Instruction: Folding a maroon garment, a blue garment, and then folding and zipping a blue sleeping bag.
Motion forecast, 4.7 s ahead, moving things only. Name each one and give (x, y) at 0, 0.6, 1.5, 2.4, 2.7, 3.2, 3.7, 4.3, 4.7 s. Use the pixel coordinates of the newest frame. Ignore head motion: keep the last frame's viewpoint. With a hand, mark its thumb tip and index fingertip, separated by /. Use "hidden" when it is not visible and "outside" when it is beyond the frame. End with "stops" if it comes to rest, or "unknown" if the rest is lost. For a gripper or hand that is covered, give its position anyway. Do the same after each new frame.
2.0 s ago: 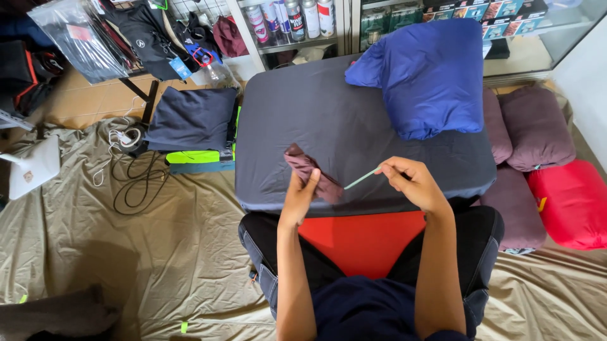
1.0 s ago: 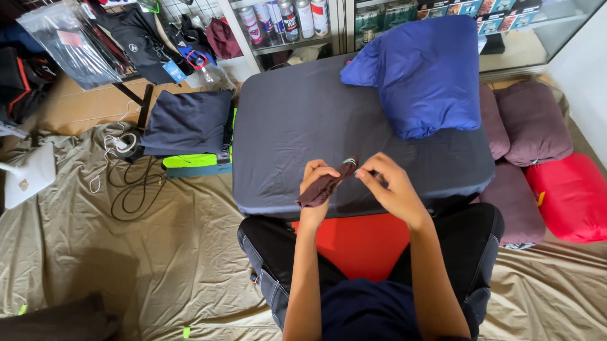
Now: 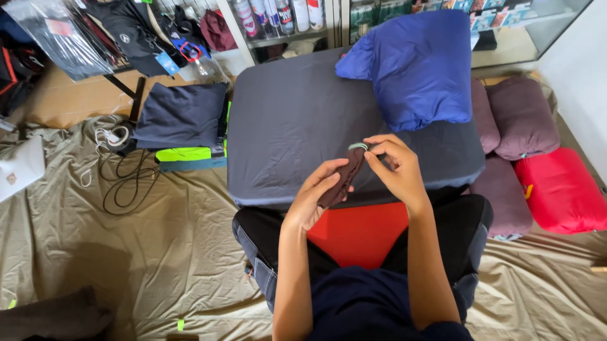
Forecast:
small maroon drawstring sack: (343, 177) (338, 159) (343, 174) (336, 167) (337, 165) (325, 165) (332, 173) (336, 161) (285, 153)
left hand: (338, 175)/(347, 161) (338, 173)/(331, 147) (339, 189)/(351, 167) (337, 183)/(341, 156) (342, 184)/(342, 155) (328, 182)/(328, 156) (333, 190)/(336, 165) (337, 178)/(336, 153) (291, 165)/(280, 154)
right hand: (366, 156)/(370, 158) (353, 165)/(351, 152) (352, 179)/(363, 166) (351, 155)/(361, 153) (352, 150)/(357, 154) (340, 165)/(337, 153) (343, 171)/(352, 156) (359, 149)/(364, 153) (372, 155)/(374, 151)

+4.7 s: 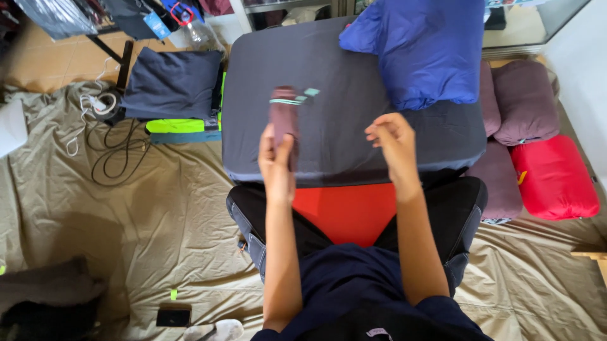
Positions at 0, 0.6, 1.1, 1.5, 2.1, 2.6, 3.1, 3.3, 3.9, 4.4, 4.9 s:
small maroon drawstring sack: (284, 123) (214, 231) (251, 253) (239, 236) stops
blue sleeping bag with pink zipper: (425, 49) (425, 49) (425, 49) (425, 49) (425, 49) (425, 49) (425, 49) (416, 42) (365, 86) (321, 107) (296, 110)
left hand: (290, 136)/(278, 124) (222, 230)/(219, 235) (256, 262)/(258, 268) (254, 258)/(251, 254) (231, 237)/(235, 237) (324, 139)/(328, 129) (423, 91)/(430, 48) (409, 88)/(417, 53) (338, 137)/(338, 107) (299, 173)/(288, 152) (271, 174)/(274, 168)
right hand: (374, 129)/(376, 124) (398, 153)/(396, 149) (395, 154)/(393, 143) (395, 153)/(392, 144) (399, 154)/(397, 147) (394, 155)/(393, 146) (405, 146)/(400, 144) (407, 145)/(403, 143) (398, 150)/(415, 131) (349, 111)/(365, 94) (300, 147)/(291, 109)

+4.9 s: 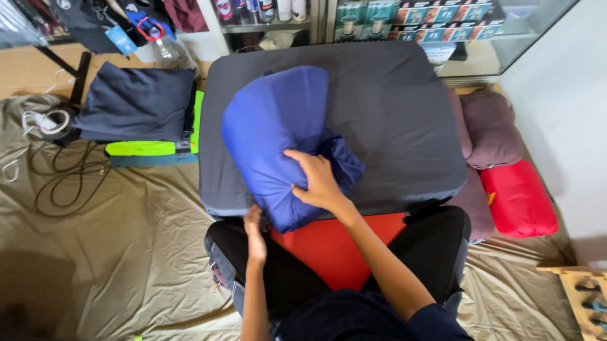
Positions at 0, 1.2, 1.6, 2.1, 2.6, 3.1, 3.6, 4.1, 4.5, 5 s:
blue sleeping bag with pink zipper: (283, 144) (296, 162) (305, 168) (302, 157) (322, 149) (352, 144) (355, 153) (305, 157) (265, 169) (319, 164)
left hand: (258, 212)/(260, 204) (329, 229)/(332, 231) (280, 222)/(267, 212) (263, 209)/(238, 209) (272, 200)/(263, 197) (326, 189)/(316, 155) (275, 162)/(248, 156) (224, 186)/(204, 191) (188, 206)/(162, 205) (253, 181)/(251, 170)
right hand: (294, 190)/(285, 153) (361, 127)/(364, 104) (346, 171)/(358, 151) (351, 153)/(373, 120) (333, 215)/(326, 170) (392, 168)/(394, 146) (431, 181)/(433, 173) (383, 166)/(382, 159) (352, 163)/(348, 157) (438, 199)/(420, 208)

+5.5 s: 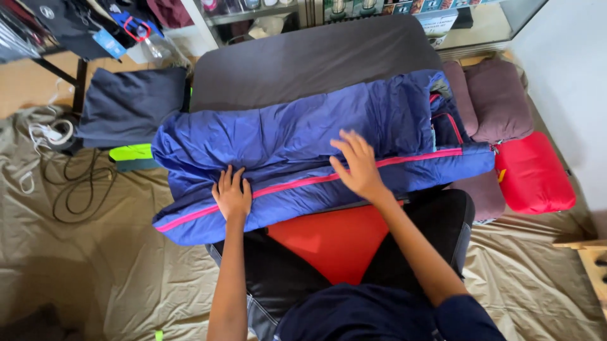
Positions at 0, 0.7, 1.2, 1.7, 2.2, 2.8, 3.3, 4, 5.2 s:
blue sleeping bag with pink zipper: (318, 156) (325, 155) (316, 151) (316, 148) (316, 151) (317, 148) (318, 148) (323, 156) (326, 99)
left hand: (245, 180)/(243, 170) (281, 150)/(280, 136) (318, 116)/(313, 103) (221, 138)/(202, 127) (216, 156)/(189, 146) (214, 156)/(189, 146) (216, 156)/(189, 145) (195, 139)/(176, 145) (217, 79)/(209, 72)
right hand: (332, 159)/(332, 144) (412, 115)/(435, 99) (410, 116)/(429, 96) (407, 115)/(426, 97) (406, 114)/(427, 100) (265, 140)/(261, 123) (395, 109)/(412, 91) (377, 138)/(389, 132) (404, 58)/(418, 20)

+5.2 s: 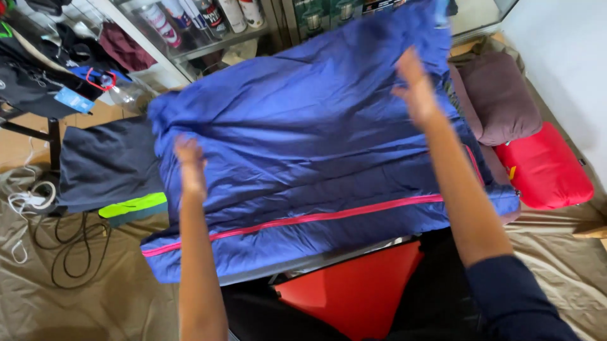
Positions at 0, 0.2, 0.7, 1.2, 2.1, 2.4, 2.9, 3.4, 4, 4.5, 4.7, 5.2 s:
blue sleeping bag with pink zipper: (318, 152) (319, 154) (317, 161) (313, 167) (318, 192) (321, 186) (318, 187) (318, 188) (318, 208) (320, 237) (325, 248) (326, 239)
left hand: (192, 145)/(182, 136) (273, 185)/(271, 177) (309, 236)/(306, 217) (276, 230)/(272, 215) outside (267, 266)/(266, 260) (265, 227)/(259, 198) (271, 235)/(257, 207) (279, 303)/(274, 291) (291, 313)/(286, 305) (292, 315)/(290, 309) (327, 297)/(327, 282)
right hand: (398, 93)/(408, 50) (333, 172)/(332, 159) (334, 241)/(327, 220) (441, 208)/(450, 190) (495, 262)/(490, 254) (396, 216)/(386, 213) (387, 203)/(380, 167) (387, 203)/(393, 174) (418, 257)/(416, 237) (419, 287)/(424, 274) (394, 281)/(397, 268) (345, 280)/(341, 258)

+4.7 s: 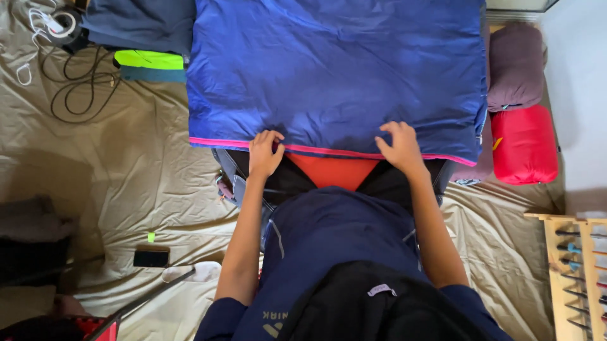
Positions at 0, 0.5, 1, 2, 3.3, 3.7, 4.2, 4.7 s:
blue sleeping bag with pink zipper: (338, 66) (339, 64) (336, 55) (348, 54) (340, 50) (348, 44) (346, 41) (342, 44)
left hand: (281, 147)/(282, 140) (316, 140)/(321, 126) (298, 134)/(299, 114) (363, 114)/(369, 94) (238, 92)/(226, 77) stops
right hand: (376, 139)/(383, 129) (335, 133)/(338, 113) (403, 127)/(424, 110) (438, 97)/(452, 84) (382, 82)/(389, 72) (287, 63)/(287, 44) (445, 70)/(459, 55) (450, 131)/(482, 134)

